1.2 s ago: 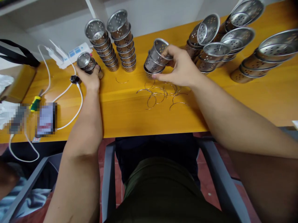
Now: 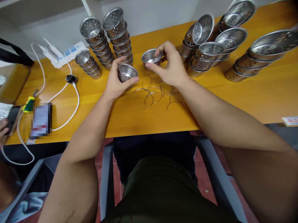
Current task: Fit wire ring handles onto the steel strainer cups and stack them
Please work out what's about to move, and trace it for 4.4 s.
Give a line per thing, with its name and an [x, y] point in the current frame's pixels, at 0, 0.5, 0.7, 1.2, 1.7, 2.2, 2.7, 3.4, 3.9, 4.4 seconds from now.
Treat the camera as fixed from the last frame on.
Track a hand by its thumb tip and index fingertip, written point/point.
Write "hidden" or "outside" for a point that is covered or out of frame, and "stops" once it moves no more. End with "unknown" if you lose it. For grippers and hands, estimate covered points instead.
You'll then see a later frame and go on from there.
perforated steel strainer cup: [153, 58] [147, 67] [145, 65] stops
nested steel strainer cups: [127, 74] [126, 72] [125, 73] [126, 74] [130, 74] [139, 85] [140, 84] [140, 81] [138, 79] [137, 76]
wire ring handle: hidden hidden hidden [148, 85] [151, 77] [151, 67] [148, 71] [154, 58] [150, 66] [156, 61]
left hand: [137, 84]/[126, 60] [135, 82]/[125, 65] [133, 77]/[127, 64] [132, 79]/[123, 65] [136, 89]/[126, 65] [141, 100]/[145, 75] [144, 101]/[146, 75] [141, 102]/[142, 69] [135, 91]/[139, 69] [141, 93]/[136, 67]
right hand: [142, 66]/[146, 59] [140, 70]/[142, 62] [145, 77]/[144, 76] [152, 89]/[152, 91] [150, 81]/[150, 81] [146, 52]/[148, 65] [137, 69]/[142, 70] [145, 57]/[153, 58] [139, 65]/[148, 64] [144, 58]/[155, 59]

